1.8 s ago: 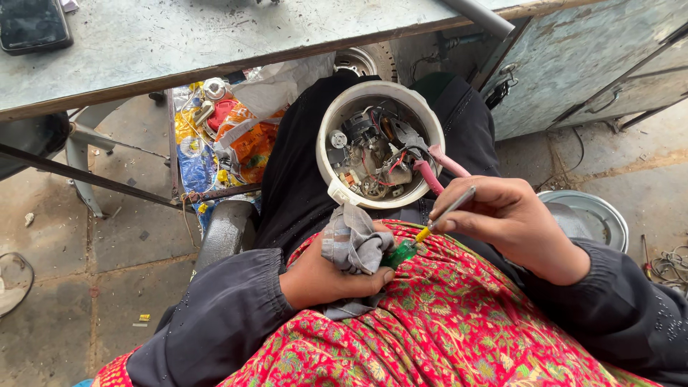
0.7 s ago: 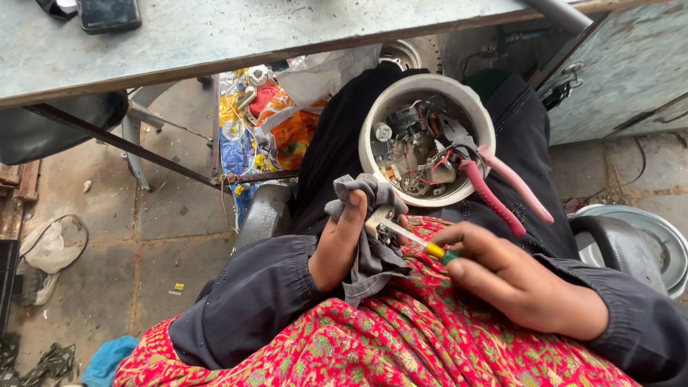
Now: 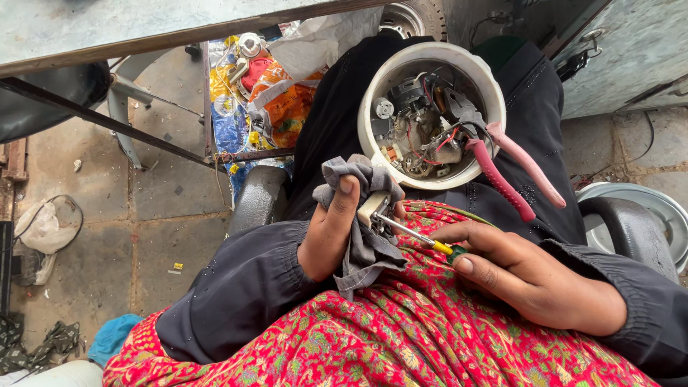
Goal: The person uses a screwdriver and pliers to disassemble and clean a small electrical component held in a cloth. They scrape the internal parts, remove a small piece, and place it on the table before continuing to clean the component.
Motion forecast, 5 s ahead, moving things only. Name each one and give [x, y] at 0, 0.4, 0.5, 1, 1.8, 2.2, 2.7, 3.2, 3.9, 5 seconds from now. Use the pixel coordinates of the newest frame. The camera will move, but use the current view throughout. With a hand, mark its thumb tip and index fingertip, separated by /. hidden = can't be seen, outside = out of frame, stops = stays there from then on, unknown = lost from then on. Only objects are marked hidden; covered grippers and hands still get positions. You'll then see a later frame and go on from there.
green-handled screwdriver with yellow collar: [443, 248] [445, 248] [446, 249] [452, 252] [447, 260] [443, 253] [445, 246] [451, 254] [398, 231] [442, 247]
grey checked cloth: [363, 228] [364, 227] [364, 227] [363, 215] [373, 213] [370, 206] [377, 226] [377, 207] [375, 218] [376, 214]
small cream and metal electrical component: [375, 211] [377, 211] [377, 211] [378, 217] [385, 226] [382, 216] [387, 214] [390, 230] hidden hidden
left hand: [347, 176]/[391, 189] [349, 178]/[393, 191] [351, 181]/[393, 190] [366, 207]/[388, 184] [379, 203]/[393, 204] [378, 201]/[391, 200] [385, 198]/[391, 204] [389, 202]/[393, 197] [382, 197]/[394, 206] [377, 195]/[393, 194]
right hand: [460, 264]/[428, 244] [463, 263]/[431, 245] [464, 263]/[433, 245] [479, 245]/[442, 254] [466, 257]/[423, 252] [457, 257]/[422, 242] [451, 266]/[423, 225] [461, 271]/[425, 236] [448, 274]/[405, 224] [447, 264]/[418, 230]

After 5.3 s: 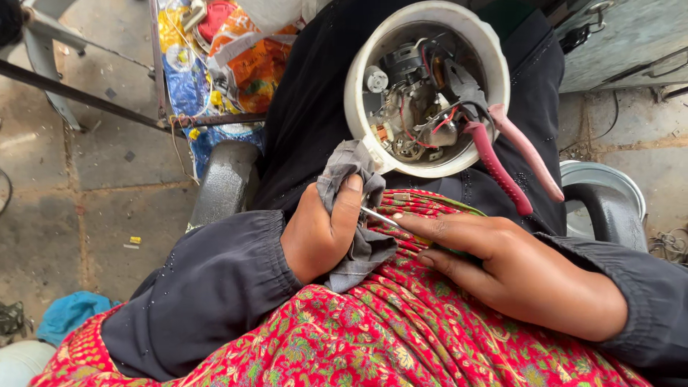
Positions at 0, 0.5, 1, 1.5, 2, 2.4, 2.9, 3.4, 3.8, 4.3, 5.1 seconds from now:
green-handled screwdriver with yellow collar: [421, 239] [431, 227] [475, 177] [470, 188] [465, 187] [478, 174] [469, 181] [470, 186] [466, 184] [469, 173] [482, 186]
grey checked cloth: [355, 210] [358, 221] [382, 221] [373, 222] [370, 222] [354, 221] [357, 209] [375, 214] [374, 216] [390, 256] [380, 225]
small cream and metal electrical component: hidden [370, 201] [428, 188] [424, 201] [421, 202] [445, 185] [433, 190] [440, 197] [421, 194] [421, 196] [447, 212]
left hand: [356, 183]/[372, 182] [355, 175]/[377, 165] [381, 209]/[404, 160] [366, 198]/[386, 161] [368, 200]/[389, 178] [357, 176]/[374, 170] [401, 232]/[357, 130] [410, 244]/[411, 174] [404, 223]/[411, 190] [399, 214]/[384, 245] [410, 230]/[419, 223]
right hand: [430, 263]/[399, 217] [435, 251]/[415, 209] [443, 214]/[451, 165] [441, 220]/[434, 178] [441, 218]/[435, 184] [464, 197]/[441, 172] [453, 208]/[435, 182] [455, 216]/[441, 193] [440, 224]/[439, 194] [451, 201]/[435, 174] [455, 236]/[446, 181]

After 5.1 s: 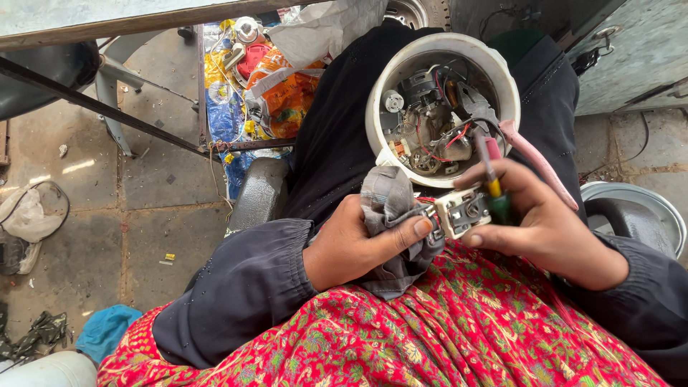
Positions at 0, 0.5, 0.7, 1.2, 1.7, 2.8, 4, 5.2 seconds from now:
green-handled screwdriver with yellow collar: [495, 189] [503, 216] [527, 205] [563, 191] [557, 194] [567, 185] [542, 205] [537, 182]
grey checked cloth: [396, 226] [394, 225] [391, 224] [411, 237] [422, 214] stops
small cream and metal electrical component: [460, 213] [467, 225] [487, 214] [514, 193] [511, 190] [513, 185] [498, 203] [493, 186]
left hand: [423, 228]/[433, 223] [417, 222]/[422, 220] [410, 197]/[405, 184] [460, 199]/[464, 139] [475, 200]/[461, 192] [464, 197]/[468, 189] [466, 194]/[466, 194] [468, 215]/[470, 175]
right hand: [469, 238]/[460, 185] [474, 252]/[464, 199] [488, 245]/[483, 188] [508, 225]/[517, 165] [508, 219]/[521, 164] [510, 219]/[525, 161] [498, 234]/[508, 178] [491, 214]/[498, 167]

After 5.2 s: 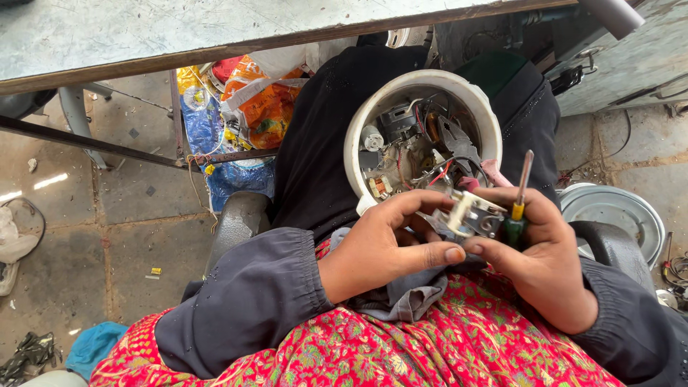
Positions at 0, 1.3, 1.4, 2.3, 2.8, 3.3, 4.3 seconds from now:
green-handled screwdriver with yellow collar: [517, 212] [452, 234] stops
small cream and metal electrical component: [473, 218] [375, 173] [349, 161] [342, 156] [342, 162] [336, 165] [352, 197]
pink-handled pliers: [477, 170] [477, 170] [477, 170] [477, 170] [477, 170] [505, 186] [431, 244]
round white container of scrap parts: [423, 144] [423, 144] [423, 144] [427, 148] [433, 162] [428, 158] [410, 162]
left hand: [447, 253]/[450, 206] [370, 177]/[384, 160] [339, 160]/[361, 148] [374, 169]/[347, 123] [368, 169]/[356, 130] [360, 173]/[352, 123] [356, 205]/[358, 171]
right hand: [471, 246]/[478, 196] [512, 219]/[500, 184] [521, 217]/[507, 182] [484, 162]/[492, 130] [505, 168]/[508, 140] [519, 230]/[528, 225] [491, 293]/[476, 262]

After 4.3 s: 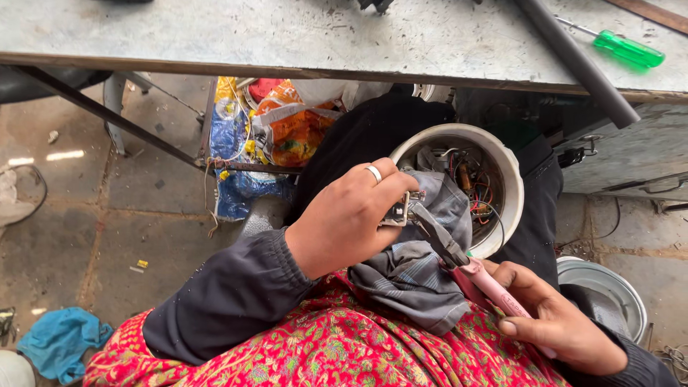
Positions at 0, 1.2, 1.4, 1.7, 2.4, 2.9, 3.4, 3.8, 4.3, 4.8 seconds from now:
small cream and metal electrical component: [400, 210] [408, 229] [409, 230] [409, 226] [396, 234] [385, 237] [333, 147] [384, 194] [389, 182] [284, 31]
pink-handled pliers: [462, 264] [475, 295] [477, 296] [475, 294] [458, 301] [455, 303] [465, 304] [487, 286] [474, 272] [468, 262]
left hand: [401, 218]/[412, 187] [414, 249]/[423, 220] [418, 255]/[430, 229] [418, 246]/[431, 220] [395, 237]/[408, 220] [382, 249]/[399, 234] [325, 149]/[326, 136] [407, 216]/[409, 201] [416, 200]/[415, 194] [304, 35]/[296, 25]
right hand: [503, 323]/[489, 293] [492, 341]/[458, 283] [490, 342]/[457, 286] [487, 337]/[457, 281] [475, 334]/[456, 272] [471, 332]/[451, 274] [487, 339]/[461, 273] [496, 329]/[476, 266] [491, 325]/[475, 274] [487, 320]/[466, 286]

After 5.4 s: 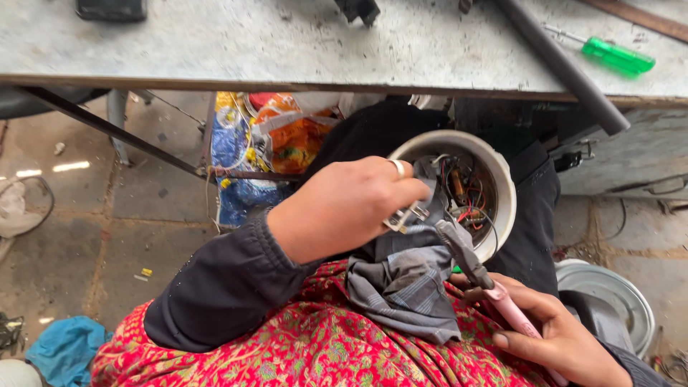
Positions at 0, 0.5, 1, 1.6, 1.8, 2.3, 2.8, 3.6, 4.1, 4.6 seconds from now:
small cream and metal electrical component: [404, 216] [409, 233] [408, 235] [408, 229] [406, 228] [400, 238] [405, 247] [412, 260] [408, 265] [404, 269]
pink-handled pliers: [484, 282] [479, 280] [480, 277] [475, 285] [479, 283] [478, 278] [484, 278] [481, 303] [505, 307] [482, 314]
left hand: [395, 206]/[415, 196] [403, 215]/[409, 213] [405, 217]/[409, 214] [399, 217]/[405, 212] [397, 215]/[403, 211] [397, 224]/[401, 219] [401, 224]/[403, 220] [396, 266]/[408, 251] [421, 241]/[430, 234] [387, 277]/[397, 260]
right hand: [495, 340]/[469, 287] [493, 335]/[474, 283] [493, 330]/[491, 273] [493, 334]/[490, 293] [494, 332]/[492, 291] [495, 326]/[496, 283] [497, 327]/[495, 277] [483, 325]/[469, 278] [506, 346]/[481, 294] [482, 336]/[474, 288]

